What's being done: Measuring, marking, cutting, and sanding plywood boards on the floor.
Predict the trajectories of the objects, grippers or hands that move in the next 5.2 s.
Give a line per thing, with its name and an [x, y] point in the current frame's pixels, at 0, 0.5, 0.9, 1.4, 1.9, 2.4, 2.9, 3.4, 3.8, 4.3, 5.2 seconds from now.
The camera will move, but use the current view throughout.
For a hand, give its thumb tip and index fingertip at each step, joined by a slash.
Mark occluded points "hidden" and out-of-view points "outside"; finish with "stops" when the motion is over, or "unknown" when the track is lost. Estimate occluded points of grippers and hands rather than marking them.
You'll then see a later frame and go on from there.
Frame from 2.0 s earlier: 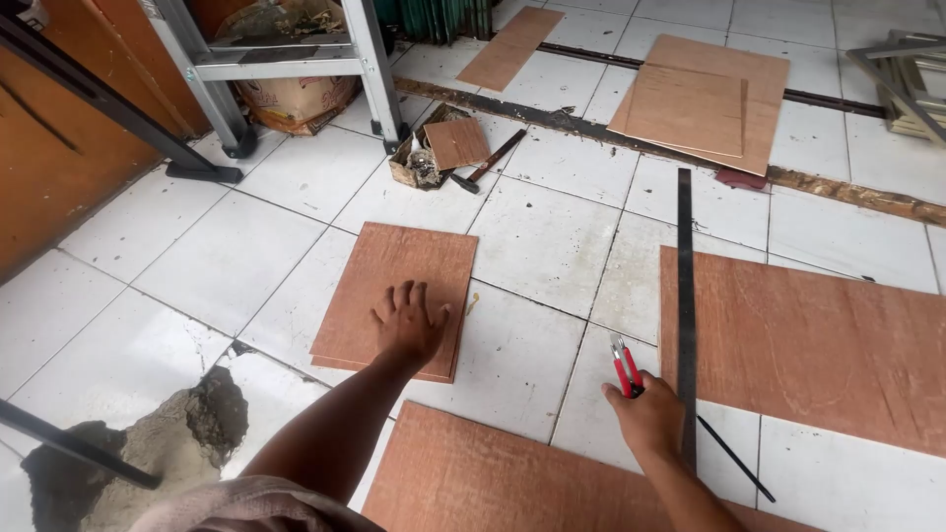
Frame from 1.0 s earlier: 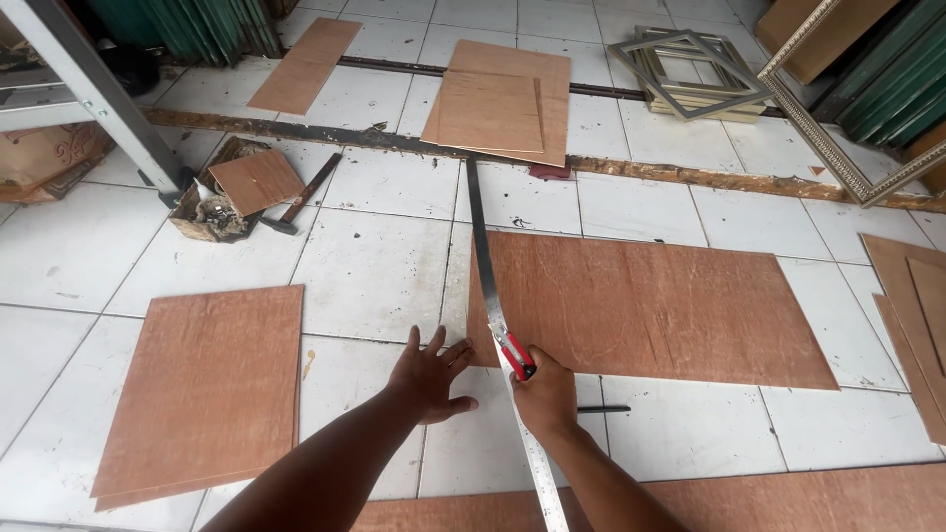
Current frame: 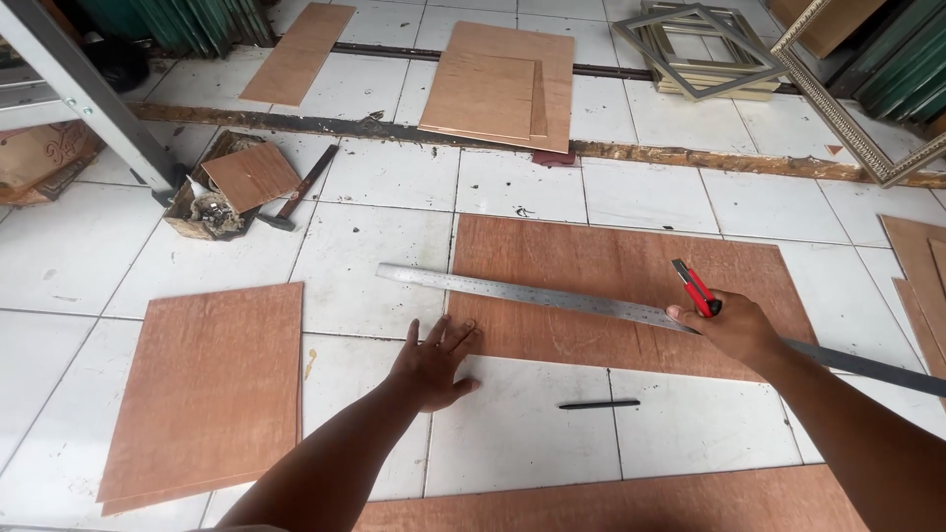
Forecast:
long steel ruler: [673, 319] [657, 367] [658, 372] [658, 372] [639, 369] [600, 358] [609, 361] [617, 358] [620, 357] [605, 355] [605, 355]
red utility knife: [696, 290] [698, 345] [584, 386] [517, 466] stops
black pen: [599, 403] [599, 403] [599, 403] [590, 408] [580, 384] [583, 336] [586, 344] [587, 339] [577, 315] [521, 330] [529, 324]
wide reddish plywood board: [628, 296] [546, 308] stops
left hand: [478, 381]/[476, 339] [377, 402]/[347, 343] [363, 368]/[347, 355] [369, 368]/[353, 357] [365, 360]/[352, 353] [366, 358]/[349, 350] [379, 351]/[344, 341] [395, 344]/[353, 344] [400, 341]/[356, 345] stops
right hand: [673, 317]/[699, 329] [682, 366]/[698, 360] [583, 407]/[591, 380] [607, 428]/[607, 425] [593, 392]/[595, 383] [594, 371]/[575, 326] [596, 372]/[577, 331] [596, 372]/[577, 330] [587, 325]/[569, 309] [504, 325]/[498, 316] [504, 325]/[502, 341]

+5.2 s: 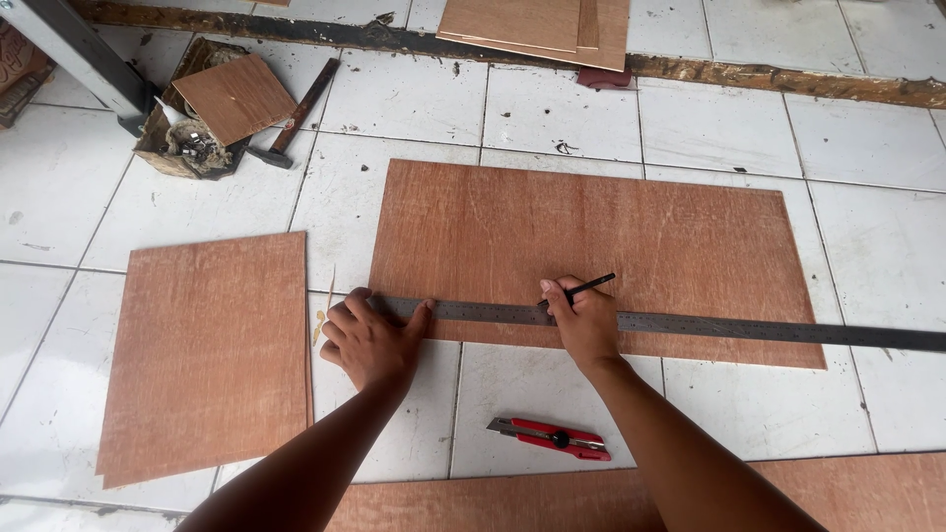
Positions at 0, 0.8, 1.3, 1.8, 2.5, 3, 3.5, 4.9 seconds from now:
long steel ruler: [665, 324] [687, 325] [680, 237] [679, 215] [670, 285] [662, 281] [655, 283] [679, 290]
black pen: [579, 288] [624, 321] [661, 239] [661, 221] [651, 299] [642, 285] [575, 246] [735, 292]
wide reddish plywood board: [591, 259] [591, 259] [591, 259] [596, 257] [586, 331] stops
left hand: [429, 299]/[370, 296] [426, 300]/[367, 294] [445, 212]/[392, 200] [448, 182]/[400, 174] [418, 258]/[361, 250] [418, 257]/[366, 252] [417, 255]/[366, 252] [409, 273]/[363, 265]
right hand: [545, 285]/[541, 302] [601, 320]/[589, 301] [651, 249]/[639, 229] [649, 230]/[642, 212] [634, 294]/[624, 284] [627, 288]/[618, 260] [550, 236]/[537, 246] [700, 308]/[702, 275]

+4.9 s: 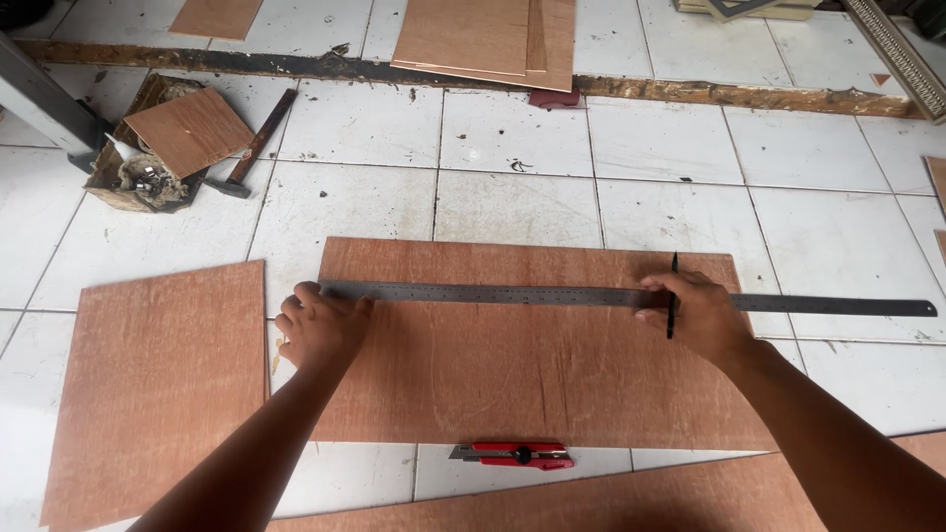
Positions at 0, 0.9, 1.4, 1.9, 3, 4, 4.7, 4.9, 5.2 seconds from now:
long steel ruler: [621, 297] [427, 299] [425, 386] [425, 386] [446, 351] [446, 353] [439, 360] stops
red utility knife: [514, 455] [514, 455] [514, 455] [514, 455] [481, 437] [483, 446] stops
black pen: [671, 296] [413, 221] [498, 392] [618, 405] [663, 428] stops
wide reddish plywood board: [535, 340] [473, 334] [471, 346] [501, 337] [507, 327] stops
left hand: [366, 297]/[319, 292] [345, 289]/[382, 292] [361, 442]/[346, 389] [413, 464]/[395, 409] [444, 363]/[434, 306] stops
right hand: [645, 313]/[645, 281] [392, 221]/[407, 192] [468, 412]/[471, 374] [646, 423]/[624, 373] [477, 513]/[483, 440] [472, 512]/[487, 449] [470, 510]/[482, 454] stops

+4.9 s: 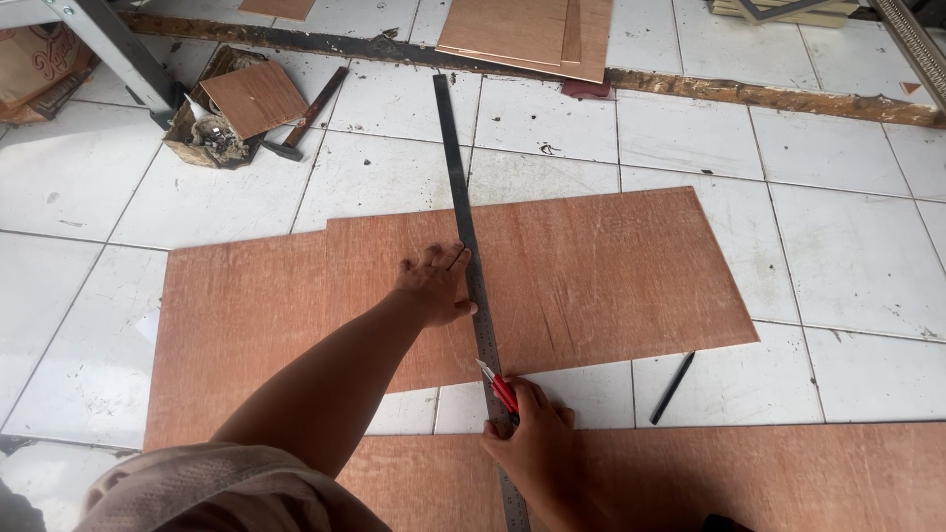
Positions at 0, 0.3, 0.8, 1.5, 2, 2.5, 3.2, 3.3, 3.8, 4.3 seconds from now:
long steel ruler: [479, 296] [479, 294] [478, 297] [479, 292] [476, 293] [469, 272] [464, 259] [467, 264] [475, 281] [478, 294]
red utility knife: [503, 392] [503, 390] [503, 392] [501, 391] [500, 390] [535, 288] [474, 211] [475, 213] [493, 296] [523, 415]
left hand: [474, 309]/[465, 250] [475, 309]/[465, 249] [473, 309]/[465, 247] [474, 311]/[466, 247] [474, 325]/[464, 249] [479, 332]/[462, 247] [476, 329]/[461, 246] [476, 329]/[463, 247] [479, 327]/[467, 249] [479, 339]/[469, 250]
right hand: [488, 429]/[504, 384] [488, 427]/[505, 381] [484, 424]/[505, 380] [487, 426]/[503, 381] [485, 425]/[501, 380] [516, 304]/[518, 306] [470, 226]/[481, 243] [473, 229]/[484, 247] [487, 312]/[505, 320] [517, 443]/[535, 448]

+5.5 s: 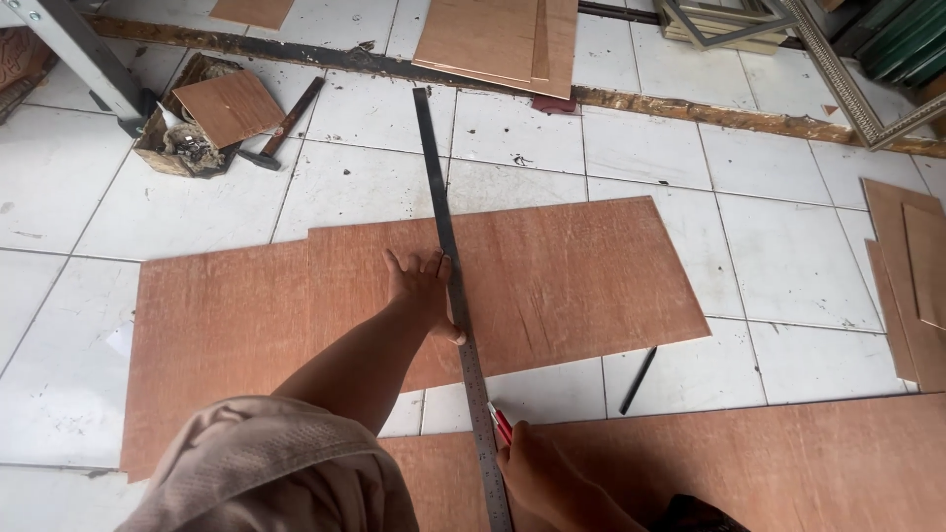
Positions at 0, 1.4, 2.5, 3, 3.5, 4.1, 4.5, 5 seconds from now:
long steel ruler: [460, 303] [498, 306] [494, 295] [492, 280] [631, 216] [632, 285] [645, 306] [659, 321]
red utility knife: [503, 426] [502, 291] [505, 291] [482, 249] [598, 177] [671, 267] [706, 288] [612, 333]
wide reddish plywood board: [500, 288] [500, 288] [500, 288] [590, 274] [534, 247] [527, 247] stops
small rectangular plywood panel: hidden [342, 285] [281, 301] stops
left hand: [460, 345]/[444, 257] [267, 293]/[261, 276] [233, 298]/[189, 280] [493, 399]/[502, 340] [429, 309]/[414, 265] [425, 300]/[372, 267] [423, 297]/[380, 273] [428, 334]/[402, 283]
right hand: [500, 455]/[513, 457] [480, 336]/[505, 307] [489, 329]/[516, 307] [499, 278]/[494, 264] [612, 197]/[611, 200] [661, 281]/[678, 294] [694, 304]/[712, 319] [613, 359]/[624, 337]

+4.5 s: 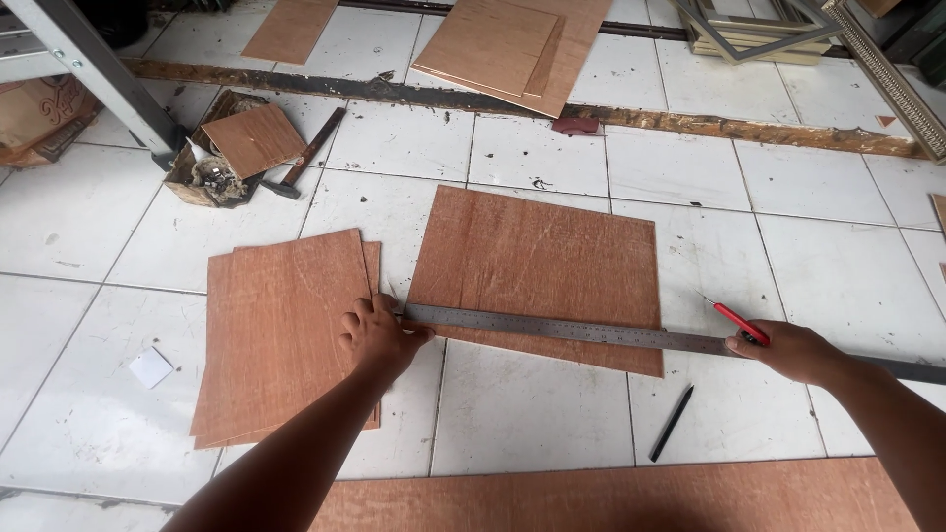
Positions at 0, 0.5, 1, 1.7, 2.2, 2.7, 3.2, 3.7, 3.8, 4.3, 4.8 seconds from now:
long steel ruler: [673, 341] [688, 358] [688, 358] [700, 362] [691, 363] [689, 369] [690, 377] [686, 377] [685, 375] [684, 377] [670, 373]
red utility knife: [741, 324] [633, 372] [533, 423] stops
black pen: [671, 423] [671, 423] [692, 437] [694, 387] [708, 371] [683, 364] [688, 374] [689, 372] [687, 371] [689, 374] [595, 315]
left hand: [434, 330]/[393, 305] [437, 369]/[412, 317] [438, 441]/[424, 377] [414, 339]/[401, 320] [419, 328]/[405, 323] [438, 320]/[406, 318] [440, 313]/[399, 316] [449, 314]/[402, 318] stops
right hand: [727, 341]/[750, 357] [634, 401]/[647, 376] [663, 448]/[661, 421] [679, 391]/[677, 378] [700, 380]/[695, 368] [678, 380]/[670, 367] [675, 384]/[673, 376] [672, 382]/[672, 375] [673, 381]/[673, 375] [674, 385]/[675, 375] [578, 317]/[573, 297]

